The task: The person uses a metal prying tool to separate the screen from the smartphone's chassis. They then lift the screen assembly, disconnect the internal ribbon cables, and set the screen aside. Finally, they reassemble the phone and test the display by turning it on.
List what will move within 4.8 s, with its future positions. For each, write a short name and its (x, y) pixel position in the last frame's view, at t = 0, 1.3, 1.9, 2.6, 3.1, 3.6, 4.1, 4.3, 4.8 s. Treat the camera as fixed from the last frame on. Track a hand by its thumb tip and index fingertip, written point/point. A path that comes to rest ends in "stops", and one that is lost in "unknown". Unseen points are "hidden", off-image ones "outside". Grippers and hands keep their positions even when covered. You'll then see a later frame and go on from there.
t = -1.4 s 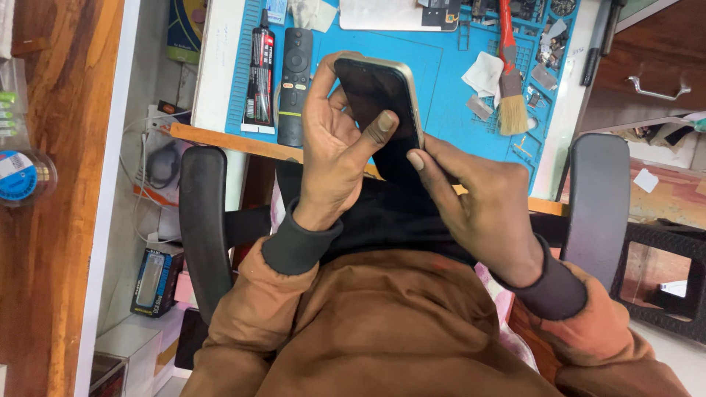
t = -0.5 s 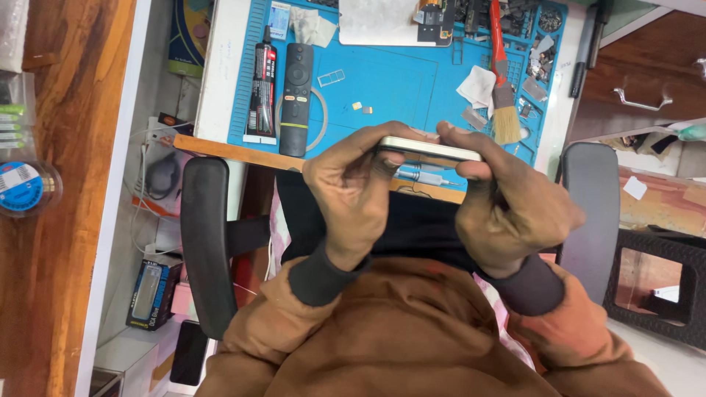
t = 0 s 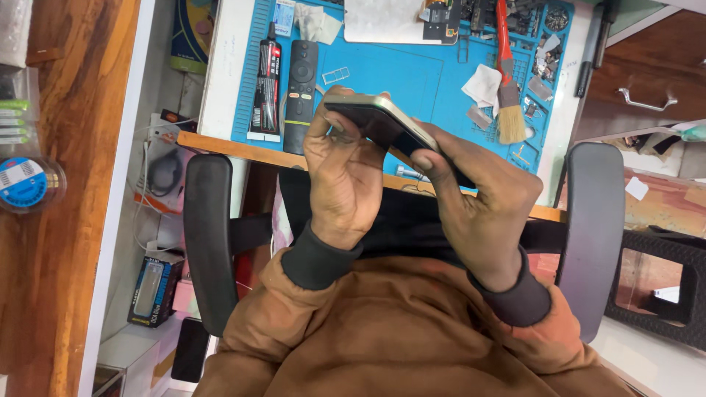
light green smartphone: (395, 135) (369, 133) (412, 112) (425, 149) (382, 136) (371, 133) (385, 141) (385, 148) (385, 155)
left hand: (358, 124)/(346, 89) (343, 142)/(310, 110) (356, 118)/(302, 77) (401, 152)/(412, 136) (381, 146)/(370, 131) (365, 146)/(346, 112) (364, 149)/(347, 106) (368, 130)/(351, 90) (396, 134)/(367, 89)
right hand: (416, 150)/(428, 122) (449, 132)/(436, 119) (509, 123)/(499, 110) (474, 144)/(459, 110) (440, 141)/(430, 120) (429, 152)/(435, 137) (448, 160)/(445, 141) (440, 174)/(429, 153) (422, 168)/(419, 165)

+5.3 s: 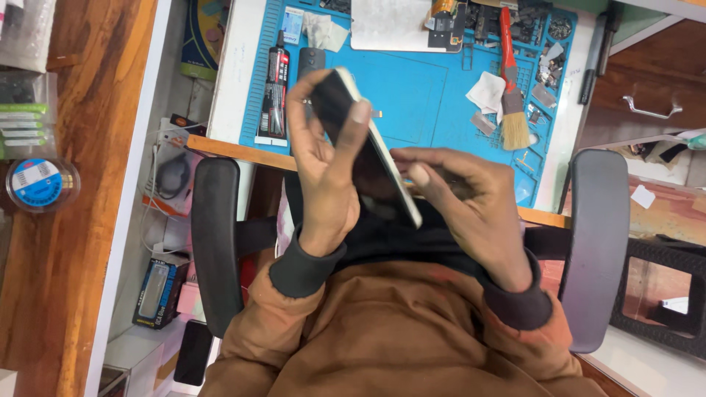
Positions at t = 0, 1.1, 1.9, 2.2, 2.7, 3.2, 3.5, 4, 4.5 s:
light green smartphone: (366, 149) (456, 167) (467, 171) (460, 172) (459, 176) (458, 184) (436, 176) (385, 103) (424, 154)
left hand: (364, 114)/(330, 77) (429, 189)/(429, 167) (435, 235)/(437, 185) (431, 222)/(427, 194) (425, 220)/(440, 136) (464, 220)/(437, 92) (461, 205)/(431, 85) (419, 151)/(325, 17) (403, 197)/(376, 107)
right hand: (411, 170)/(399, 152) (501, 118)/(497, 83) (510, 113)/(497, 76) (493, 118)/(487, 88) (487, 120)/(474, 91) (491, 113)/(473, 67) (461, 142)/(455, 98) (453, 181)/(461, 111) (504, 137)/(496, 96)

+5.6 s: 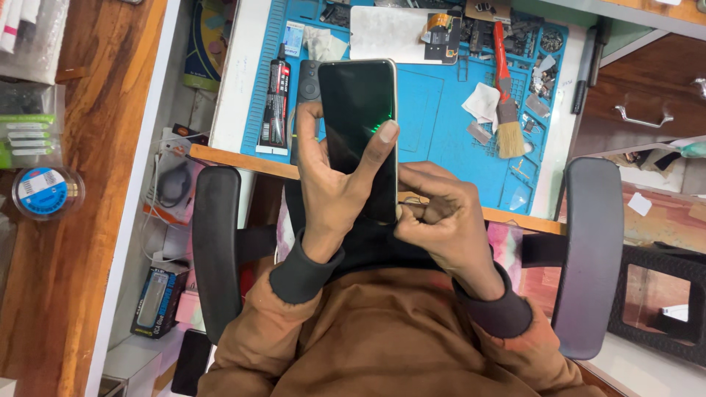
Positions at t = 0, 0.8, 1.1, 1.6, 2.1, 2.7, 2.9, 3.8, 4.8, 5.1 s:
light green smartphone: (362, 141) (364, 136) (366, 135) (351, 153) (372, 170) (397, 187) (397, 182) (400, 186) (332, 160) (350, 171)
left hand: (394, 128)/(348, 103) (364, 116)/(354, 114) (360, 113)/(352, 117) (346, 126)/(336, 116) (395, 162)/(360, 137) (433, 204)/(383, 158) (431, 211)/(376, 156) (429, 225)/(379, 155) (328, 144)/(339, 131) (359, 156)/(353, 120)
right hand: (399, 216)/(387, 166) (402, 221)/(394, 152) (399, 222)/(393, 152) (393, 212)/(381, 167) (406, 193)/(399, 158) (446, 175)/(439, 180) (454, 174)/(440, 154) (454, 182)/(434, 163) (484, 143)/(487, 129) (482, 133)/(488, 130)

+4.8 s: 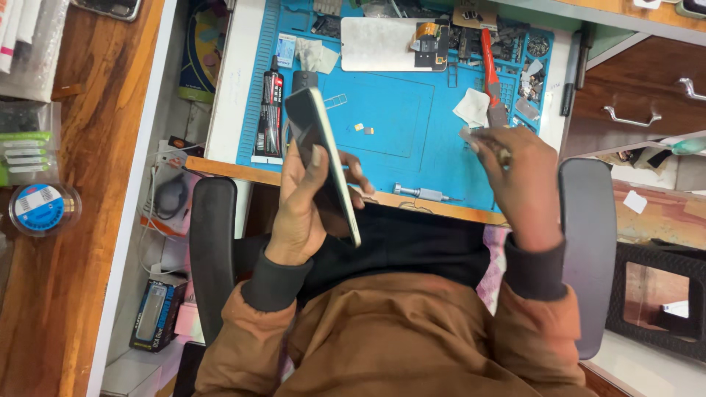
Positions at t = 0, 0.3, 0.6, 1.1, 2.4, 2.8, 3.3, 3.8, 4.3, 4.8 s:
light green smartphone: (325, 165) (343, 175) (351, 182) (366, 192) (378, 200) (358, 188) (355, 182) (354, 181) (324, 164) (334, 170)
thin metal prying blade: (469, 137) (459, 138) (447, 140) (426, 173) (428, 185) (407, 186) (400, 197) (390, 202) (380, 207) (393, 196)
left hand: (321, 150)/(332, 137) (351, 160)/(345, 126) (373, 180)/(365, 144) (399, 198)/(379, 157) (408, 221)/(355, 156) (363, 171)/(362, 144) (372, 167)/(357, 146) (403, 185)/(362, 147) (357, 153)/(325, 132) (383, 166)/(332, 133)
right hand: (474, 145)/(477, 130) (472, 135)/(478, 131) (451, 146)/(460, 128) (440, 171)/(444, 152) (439, 183)/(445, 165) (417, 193)/(422, 168) (407, 207)/(417, 194) (408, 198)/(407, 186) (390, 216)/(400, 202) (391, 210)/(393, 206)

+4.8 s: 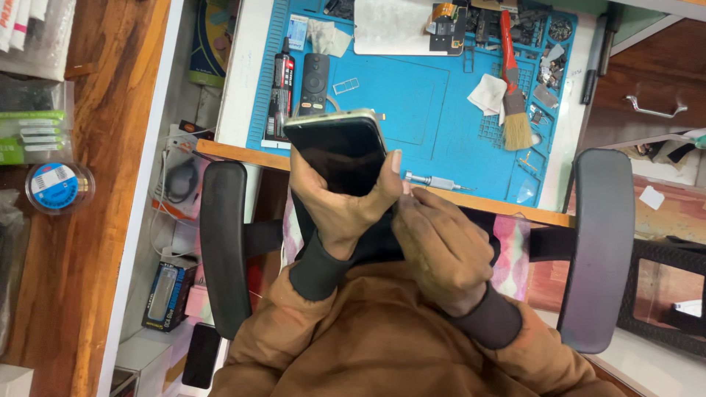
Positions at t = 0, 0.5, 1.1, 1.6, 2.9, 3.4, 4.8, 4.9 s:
light green smartphone: (344, 160) (342, 156) (358, 176) (381, 189) (340, 161) (339, 177) (357, 181) (371, 183)
thin metal prying blade: (405, 189) (397, 187) (410, 184) (433, 171) (412, 204) (406, 192) (438, 156) (438, 156)
left hand: (395, 158)/(343, 122) (386, 153)/(344, 116) (386, 182)/(348, 136) (414, 194)/(365, 137) (338, 153)/(326, 121) (362, 173)/(323, 145) (370, 175)/(359, 148) (387, 192)/(376, 161)
right hand: (402, 203)/(404, 198) (399, 193)/(411, 186) (413, 185)/(428, 185) (444, 172)/(454, 171) (417, 212)/(429, 205) (415, 195)/(418, 181) (444, 142)/(449, 124) (448, 146)/(444, 125)

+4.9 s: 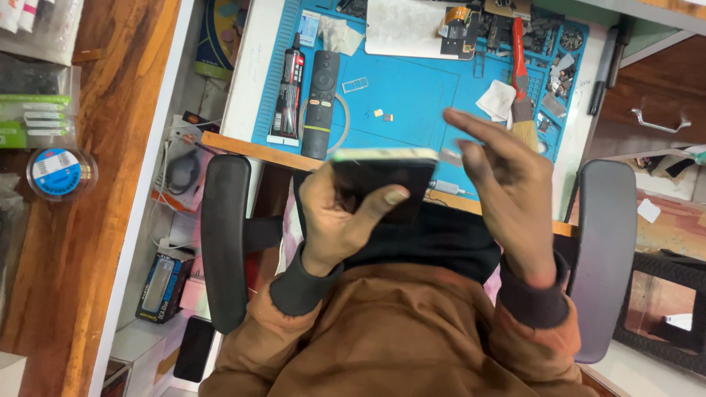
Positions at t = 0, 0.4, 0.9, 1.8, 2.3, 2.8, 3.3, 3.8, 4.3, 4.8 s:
light green smartphone: (384, 182) (421, 195) (355, 189) (417, 149) (364, 194) (359, 209) (374, 214) (409, 220) (410, 165) (402, 193)
left hand: (400, 192)/(389, 161) (424, 202)/(408, 193) (384, 208)/(366, 177) (360, 169)/(325, 87) (409, 235)/(366, 176) (405, 257)/(366, 185) (423, 224)/(380, 187) (410, 202)/(398, 192) (400, 158)/(398, 97) (406, 155)/(409, 107)
right hand: (461, 148)/(457, 128) (448, 185)/(438, 166) (420, 195)/(415, 180) (452, 191)/(447, 158) (443, 215)/(428, 193) (432, 215)/(420, 199) (427, 208)/(426, 202) (439, 239)/(449, 214) (403, 194)/(434, 120) (441, 191)/(393, 182)

